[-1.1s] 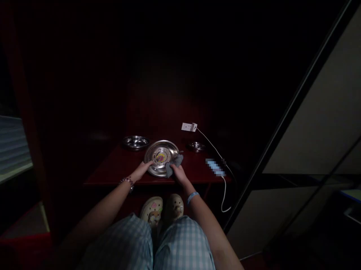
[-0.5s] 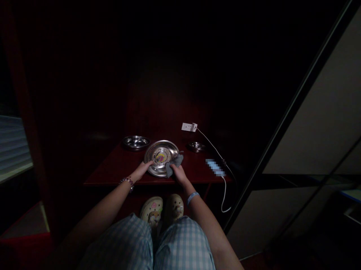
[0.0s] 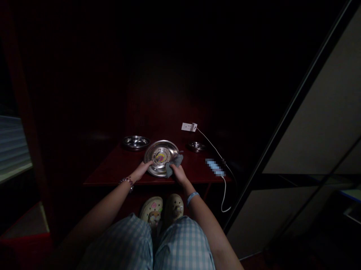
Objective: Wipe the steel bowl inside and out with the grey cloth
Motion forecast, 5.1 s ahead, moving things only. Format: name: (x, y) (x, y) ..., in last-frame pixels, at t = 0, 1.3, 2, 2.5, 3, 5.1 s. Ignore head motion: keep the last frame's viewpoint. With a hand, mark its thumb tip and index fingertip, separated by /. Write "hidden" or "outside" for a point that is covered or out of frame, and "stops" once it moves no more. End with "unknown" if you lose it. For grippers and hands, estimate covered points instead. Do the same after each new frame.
left hand: (155, 161)/(155, 158) (147, 151)/(153, 150) (148, 152)/(153, 151) (148, 151)/(154, 152) (148, 152)/(153, 150) (151, 154)/(156, 154)

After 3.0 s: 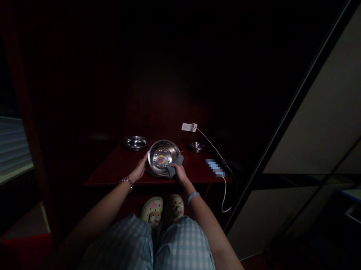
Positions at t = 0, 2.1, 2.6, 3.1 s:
left hand: (148, 152)/(153, 150) (151, 154)/(156, 154) (158, 165)/(159, 161) (153, 160)/(154, 158)

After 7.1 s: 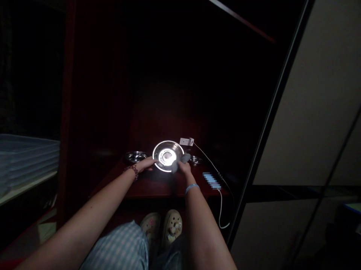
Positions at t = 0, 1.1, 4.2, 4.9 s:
steel bowl with a sticker: (168, 156) (160, 169) (158, 164) (161, 164)
grey cloth: (180, 161) (172, 176) (170, 170) (172, 173)
left hand: (159, 160)/(159, 159) (153, 169)/(152, 165) (155, 167)/(150, 163) (155, 168)/(153, 164)
right hand: (177, 161)/(178, 161) (170, 175)/(173, 179) (166, 168)/(165, 172) (168, 171)/(166, 175)

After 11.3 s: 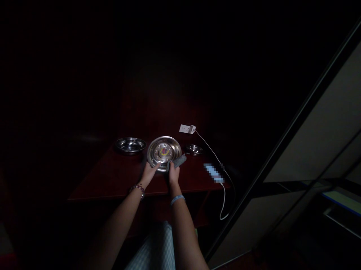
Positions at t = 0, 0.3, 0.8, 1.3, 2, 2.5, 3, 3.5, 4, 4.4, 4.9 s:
steel bowl with a sticker: (164, 153) (165, 153) (164, 154) (160, 154) (166, 160) (168, 163) (162, 159) (165, 162) (167, 163) (167, 163) (165, 158)
grey cloth: (177, 162) (177, 162) (178, 162) (176, 161) (159, 158) (165, 158) (156, 162) (178, 148) (167, 161) (167, 171) (159, 169)
left hand: (160, 161)/(156, 154) (158, 162)/(157, 158) (157, 159)/(154, 154) (151, 158)/(151, 156) (155, 161)/(157, 160) (157, 159)/(159, 160) (151, 156)/(154, 157) (153, 156)/(155, 155) (155, 156)/(159, 157) (155, 157)/(156, 156) (149, 155)/(155, 156)
right hand: (171, 161)/(169, 161) (171, 161)/(169, 161) (172, 160)/(170, 161) (170, 160)/(168, 160) (164, 167)/(163, 155) (166, 165)/(169, 156) (155, 168)/(153, 168) (180, 151)/(181, 152) (171, 163)/(164, 159) (168, 174)/(167, 174) (161, 175)/(158, 171)

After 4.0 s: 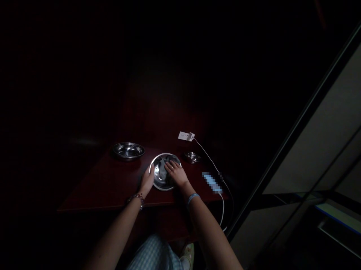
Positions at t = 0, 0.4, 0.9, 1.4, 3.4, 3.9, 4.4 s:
steel bowl with a sticker: (165, 171) (165, 171) (163, 166) (165, 171) hidden (157, 180) (159, 178)
grey cloth: (165, 169) (165, 179) (157, 177) (184, 166) (163, 181) (160, 168) (170, 179)
right hand: (169, 171)/(162, 166) (166, 182)/(164, 182) (159, 184)/(155, 179) (181, 164)/(176, 163) (158, 193)/(155, 178) (155, 167)/(156, 159) (169, 181)/(174, 170)

